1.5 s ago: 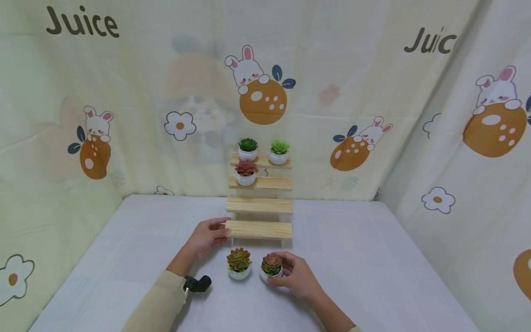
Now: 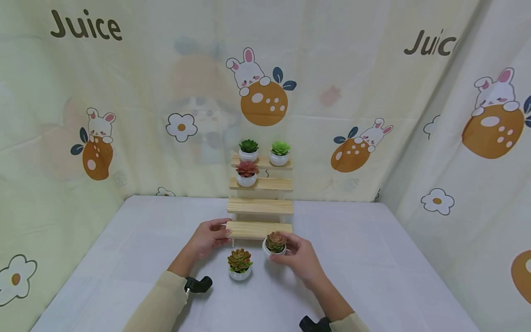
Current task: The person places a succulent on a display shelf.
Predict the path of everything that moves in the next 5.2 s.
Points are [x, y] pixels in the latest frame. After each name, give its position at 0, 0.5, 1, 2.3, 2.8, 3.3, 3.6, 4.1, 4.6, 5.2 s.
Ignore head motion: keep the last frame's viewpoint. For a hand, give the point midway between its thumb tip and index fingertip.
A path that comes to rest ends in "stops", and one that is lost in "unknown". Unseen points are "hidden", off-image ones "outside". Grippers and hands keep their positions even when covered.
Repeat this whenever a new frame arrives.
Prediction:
small pink-and-green succulent in white pot: [275, 244] [275, 227] [280, 204] [278, 177] stops
right hand: [281, 242] [282, 224] [287, 201] [284, 175] [285, 175] [287, 198] [265, 235] [248, 260] [246, 262] [245, 263]

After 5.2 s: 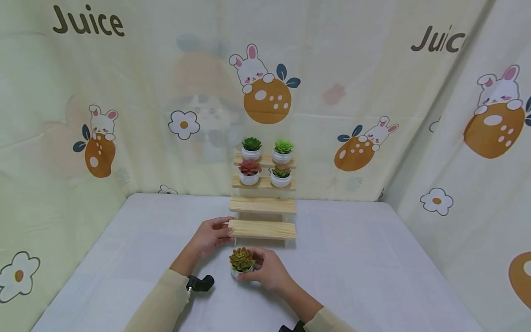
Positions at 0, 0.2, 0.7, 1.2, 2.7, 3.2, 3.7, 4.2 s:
orange-and-green spiky succulent in white pot: [242, 264] [242, 264] [242, 264] [242, 262] [252, 228] [250, 208] [249, 198] [248, 197]
right hand: [249, 261] [249, 261] [249, 261] [249, 261] [259, 225] [259, 206] [256, 197] [256, 196]

